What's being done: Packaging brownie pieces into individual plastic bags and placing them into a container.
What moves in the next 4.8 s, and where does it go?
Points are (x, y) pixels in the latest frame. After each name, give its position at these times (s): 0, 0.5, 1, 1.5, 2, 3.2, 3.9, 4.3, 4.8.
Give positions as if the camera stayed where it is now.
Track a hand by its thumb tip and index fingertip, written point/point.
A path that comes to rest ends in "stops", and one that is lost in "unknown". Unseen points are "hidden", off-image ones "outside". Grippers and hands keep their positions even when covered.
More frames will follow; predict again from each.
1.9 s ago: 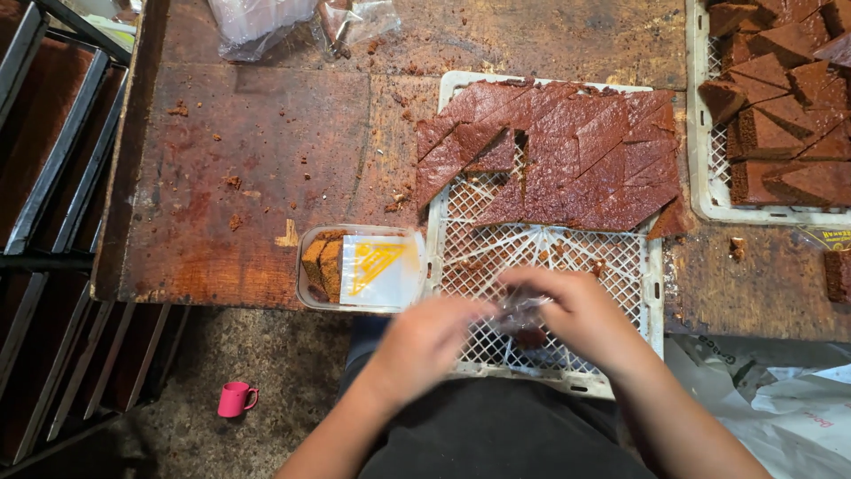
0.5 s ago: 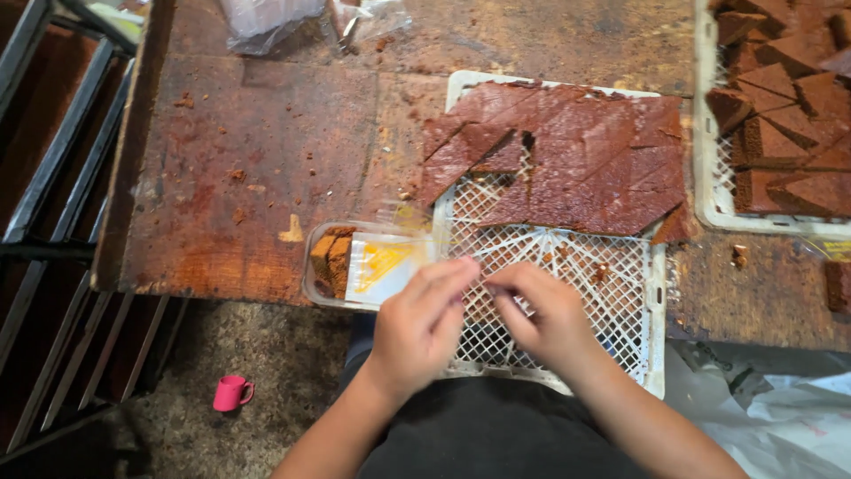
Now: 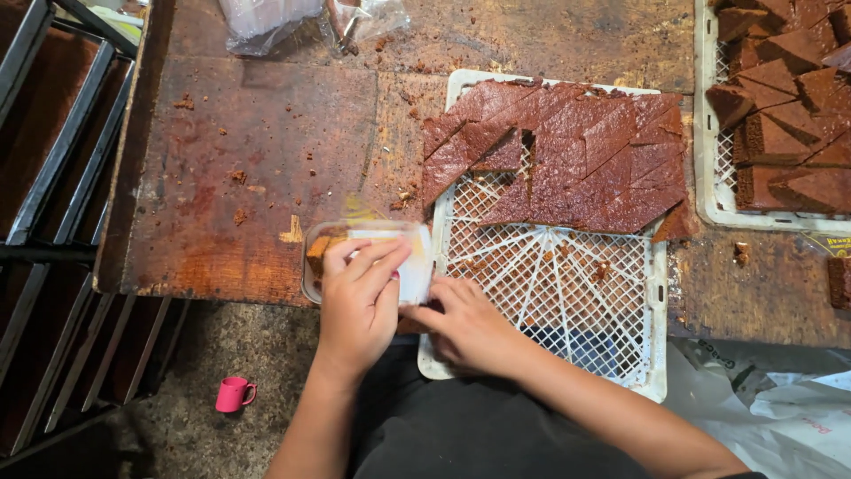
triangular brownie piece: hidden (458, 284) (462, 247) hidden hidden hidden hidden hidden hidden
triangular brownie piece: (508, 206) (508, 206) (508, 206) (505, 208) (548, 239) (480, 249) hidden hidden hidden
triangular brownie piece: (547, 204) (547, 204) (547, 204) (547, 204) (547, 204) (547, 204) (531, 246) (524, 274) (542, 215)
small clear plastic bag: (372, 229) (414, 231) (470, 250) hidden hidden hidden hidden hidden hidden
small clear plastic bag: hidden hidden hidden (402, 249) (401, 255) (489, 253) hidden hidden hidden
small clear plastic bag: hidden hidden hidden hidden hidden hidden (397, 251) (424, 246) (538, 240)
left hand: (391, 272)/(409, 249) (415, 280)/(440, 245) (473, 327)/(527, 295) (438, 280)/(426, 285) (415, 312)/(406, 308) (492, 337)/(529, 312) (422, 289)/(424, 282) (457, 294)/(487, 255) (445, 270)/(445, 258)
right hand: (437, 336)/(406, 309) (487, 302)/(472, 289) (499, 271)/(510, 246) (493, 197)/(496, 201) (553, 241)/(561, 233) (501, 273)/(489, 235) (541, 261)/(563, 260) (558, 292)/(555, 261) (585, 277)/(570, 221)

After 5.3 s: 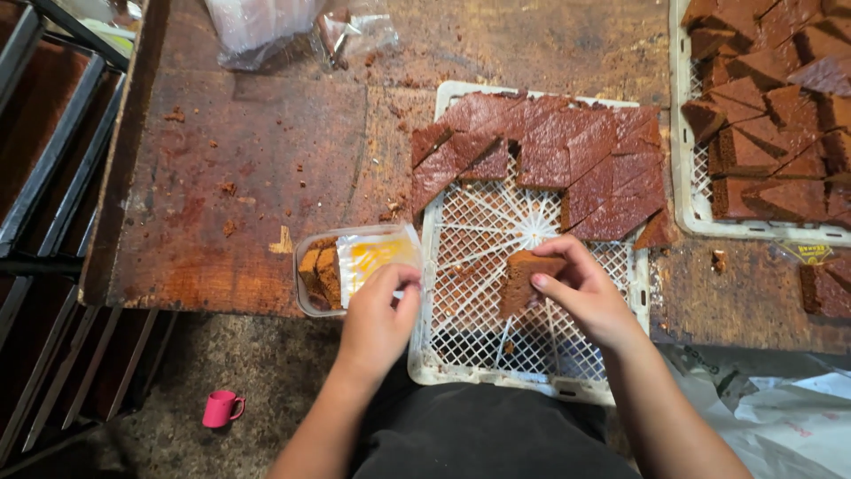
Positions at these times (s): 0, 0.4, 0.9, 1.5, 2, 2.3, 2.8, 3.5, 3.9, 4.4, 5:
triangular brownie piece: (528, 277) (492, 304) hidden hidden hidden hidden hidden hidden hidden hidden hidden
triangular brownie piece: (586, 194) (586, 194) (586, 194) (530, 257) (517, 274) (518, 271) (513, 292) (525, 292) (543, 275) (500, 285) hidden
triangular brownie piece: (601, 221) (601, 221) (601, 221) (601, 221) (601, 221) (601, 221) (601, 221) (601, 221) (601, 221) (601, 221) (526, 320)
small clear plastic bag: (386, 255) (434, 258) hidden hidden hidden hidden hidden hidden hidden hidden hidden
small clear plastic bag: hidden hidden (386, 267) (384, 263) (402, 255) (411, 254) (406, 257) (401, 258) (420, 260) (505, 290) hidden
left hand: (413, 285)/(419, 278) (466, 307)/(492, 270) (404, 306)/(405, 304) (403, 283)/(406, 293) (434, 301)/(457, 263) (430, 308)/(456, 274) (423, 309)/(448, 277) (419, 309)/(445, 279) (447, 315)/(472, 281) (503, 365)/(537, 338) (476, 327)/(483, 316)
right hand: (533, 282)/(534, 255) (493, 323)/(491, 289) (592, 252)/(566, 216) (542, 276)/(557, 266) (536, 293)/(544, 254) (533, 265)/(544, 267) (528, 312)/(536, 296) (551, 275)/(561, 253) (561, 271)/(549, 262) (525, 305)/(511, 271) (521, 334)/(523, 291)

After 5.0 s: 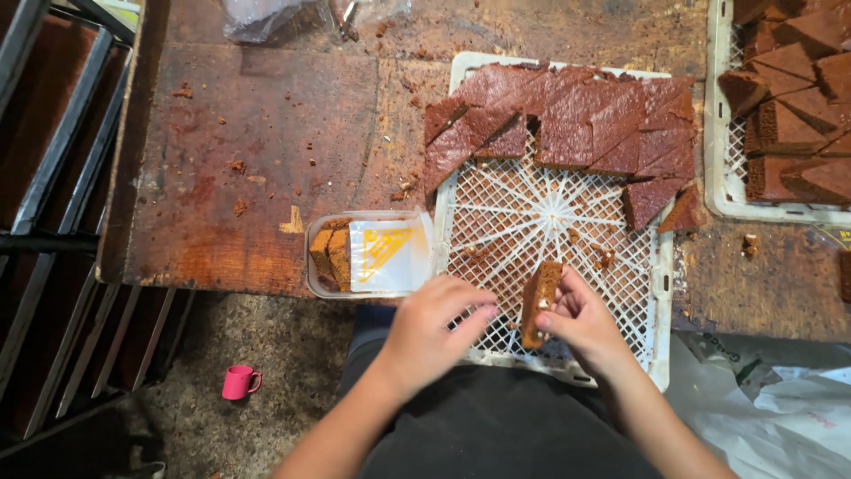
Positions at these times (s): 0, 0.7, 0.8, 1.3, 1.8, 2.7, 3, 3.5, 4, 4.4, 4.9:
triangular brownie piece: (540, 303) (505, 300) (505, 299) (516, 293) (529, 295) (542, 292) (560, 260) (544, 272) (499, 282) (500, 270) hidden
small clear plastic bag: hidden hidden hidden hidden hidden hidden hidden (397, 244) (414, 242) (487, 279) hidden
left hand: (488, 310)/(496, 300) (494, 312)/(493, 307) (489, 309)/(493, 306) (516, 311)/(500, 297) (514, 304)/(508, 284) (501, 303)/(499, 271) (507, 325)/(512, 331) (416, 264)/(416, 267) (429, 273)/(450, 240) (506, 370)/(554, 344) (374, 348)/(359, 325)
right hand: (534, 318)/(537, 274) (502, 337)/(525, 287) (504, 334)/(523, 288) (514, 330)/(527, 274) (524, 324)/(532, 275) (518, 313)/(570, 289) (560, 281)/(587, 252) (550, 288)/(550, 259) (514, 309)/(506, 293) (531, 296)/(534, 271) (697, 189)/(718, 203)

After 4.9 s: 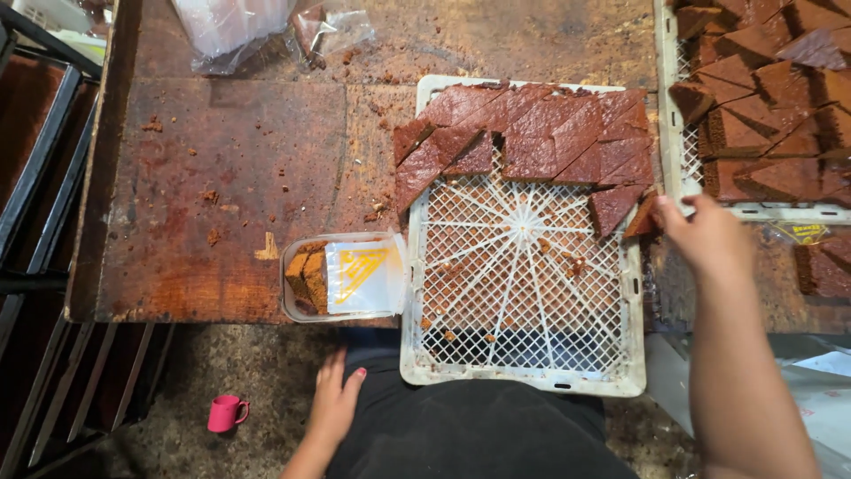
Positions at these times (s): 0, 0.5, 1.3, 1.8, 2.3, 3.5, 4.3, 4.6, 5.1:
triangular brownie piece: (645, 217) (515, 273) (466, 276) (507, 338) hidden hidden hidden hidden hidden
triangular brownie piece: (613, 208) (512, 229) (516, 238) (516, 238) (493, 247) hidden hidden hidden hidden
triangular brownie piece: hidden hidden hidden hidden hidden (513, 219) (516, 266) stops
small clear plastic bag: hidden hidden (382, 268) (508, 334) hidden hidden hidden hidden hidden
left hand: (359, 370)/(344, 347) (407, 349)/(388, 375) (385, 293)/(407, 269) (425, 312)/(445, 295) (384, 300)/(395, 284) (380, 320)/(403, 312) (384, 313)/(405, 303) (390, 316)/(410, 307) (389, 318)/(409, 311)
right hand: (658, 197)/(680, 208) (537, 272)/(508, 256) (488, 287)/(487, 265) (535, 320)/(485, 311) (511, 269)/(518, 265) (507, 235)/(523, 216) (542, 290)/(535, 278) (535, 291)/(539, 289) (539, 292)/(539, 292)

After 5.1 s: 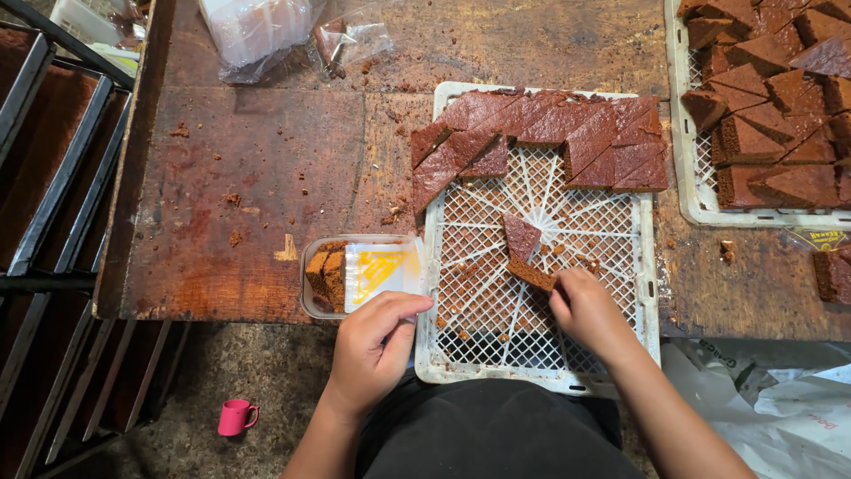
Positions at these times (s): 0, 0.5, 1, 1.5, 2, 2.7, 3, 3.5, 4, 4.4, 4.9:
triangular brownie piece: (532, 274) (528, 291) (545, 278) (478, 309) hidden hidden hidden hidden hidden hidden hidden
triangular brownie piece: (520, 236) (520, 236) (520, 236) (520, 236) (520, 228) (454, 266) (516, 130) hidden hidden hidden hidden
triangular brownie piece: hidden hidden hidden hidden hidden hidden (599, 144) (569, 189) (461, 285) (547, 118) hidden
triangular brownie piece: hidden hidden hidden hidden hidden hidden hidden hidden (538, 266) (538, 266) (471, 266)
small clear plastic bag: hidden (386, 265) (388, 261) (434, 263) hidden hidden hidden hidden hidden hidden hidden
small clear plastic bag: hidden hidden hidden hidden (396, 263) (429, 254) (527, 134) hidden hidden hidden hidden
small clear plastic bag: hidden hidden hidden hidden hidden hidden hidden (392, 269) (422, 252) (542, 143) hidden
left hand: (409, 314)/(429, 307) (411, 285)/(410, 271) (415, 286)/(413, 278) (461, 314)/(481, 263) (428, 299)/(415, 305) (459, 317)/(487, 270) (416, 293)/(410, 280) (402, 303)/(406, 297) (443, 295)/(452, 242) (423, 289)/(415, 270) (406, 288)/(417, 266)
right hand: (553, 295)/(553, 295) (574, 304)/(560, 298) (553, 294)/(575, 264) (483, 318)/(473, 296) (500, 244)/(509, 212) (480, 309)/(482, 288) (570, 239)/(535, 198) (583, 199)/(589, 177) (492, 320)/(462, 290) (558, 257)/(563, 193) (499, 279)/(485, 260)

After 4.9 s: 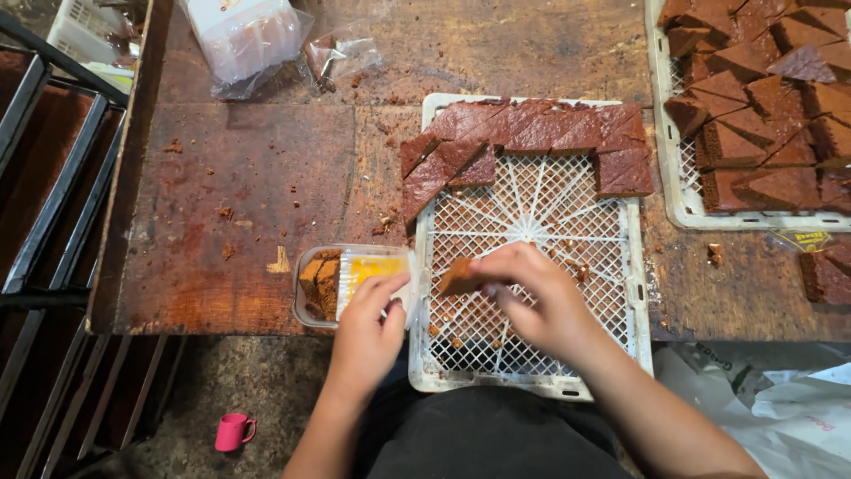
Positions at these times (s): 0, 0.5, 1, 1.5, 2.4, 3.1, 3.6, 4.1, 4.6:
triangular brownie piece: (459, 277) (512, 183) hidden hidden hidden hidden hidden hidden hidden
triangular brownie piece: (617, 166) (617, 166) (623, 171) (454, 309) hidden hidden hidden hidden hidden
triangular brownie piece: (632, 181) (632, 181) (610, 197) (553, 252) (569, 247) hidden hidden hidden hidden
triangular brownie piece: (418, 196) (418, 196) (418, 196) (418, 196) (418, 196) (418, 196) (431, 263) (523, 286) (562, 256)
small clear plastic bag: (388, 275) (516, 188) hidden hidden hidden hidden hidden hidden hidden
small clear plastic bag: hidden hidden (381, 284) (406, 265) hidden hidden hidden hidden hidden
left hand: (396, 299)/(407, 277) (405, 296)/(417, 280) (395, 314)/(401, 311) (432, 319)/(453, 269) (399, 313)/(408, 302) (382, 315)/(397, 295) (383, 308)/(386, 292) (393, 308)/(400, 309) (393, 316)/(406, 288)
right hand: (487, 289)/(473, 270) (571, 224)/(509, 206) (633, 197)/(637, 178) (484, 331)/(468, 323) (562, 263)/(575, 228) (438, 163)/(420, 126) (447, 277)/(414, 251) (553, 271)/(543, 271) (598, 256)/(588, 243)

